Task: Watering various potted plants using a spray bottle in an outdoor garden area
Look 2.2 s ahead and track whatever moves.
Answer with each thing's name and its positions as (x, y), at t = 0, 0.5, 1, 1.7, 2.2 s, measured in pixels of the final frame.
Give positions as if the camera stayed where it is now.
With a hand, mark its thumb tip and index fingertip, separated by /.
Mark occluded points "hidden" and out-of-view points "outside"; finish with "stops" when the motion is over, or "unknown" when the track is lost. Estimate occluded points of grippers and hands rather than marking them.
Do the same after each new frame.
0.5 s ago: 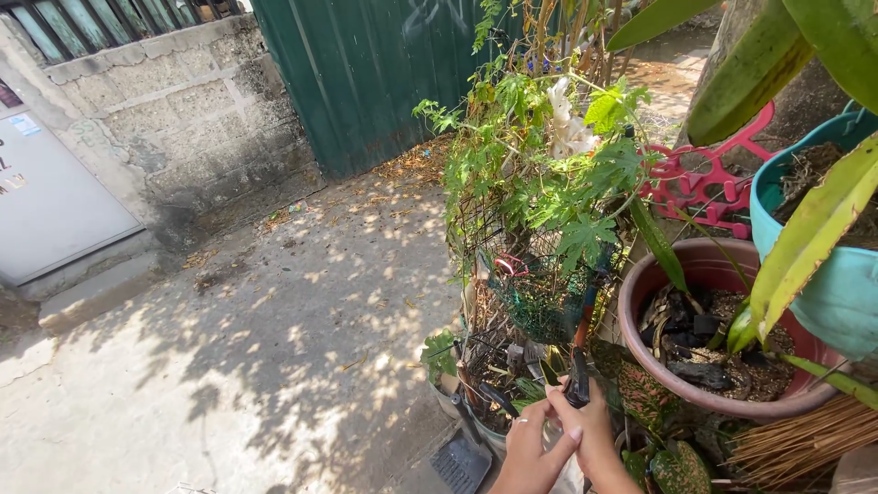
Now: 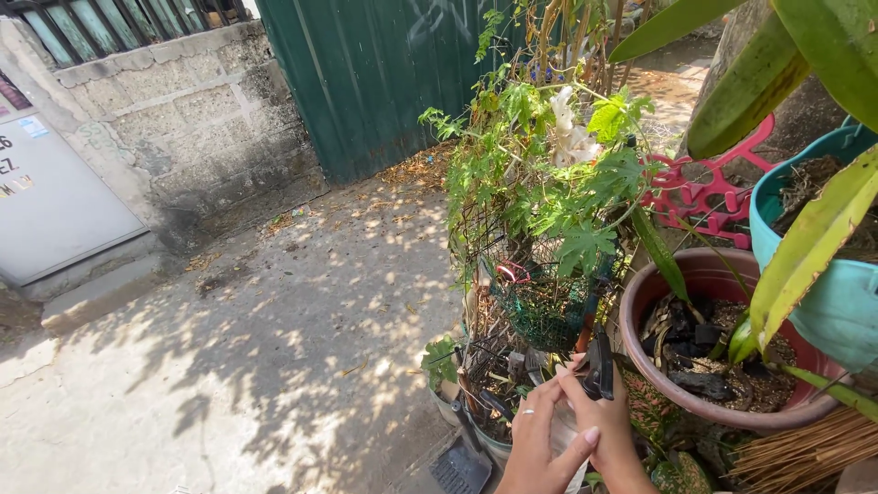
clear spray bottle with black trigger head: (571, 419) (584, 333) (571, 317) (574, 295) (559, 332)
left hand: (597, 430)/(571, 381) (575, 419)/(541, 366) (563, 412)/(531, 363) (561, 410)/(529, 364) (562, 405)/(524, 359)
right hand: (562, 374)/(572, 360) (598, 264)/(612, 256) (591, 247)/(599, 234) (597, 220)/(606, 217) (557, 260)/(565, 250)

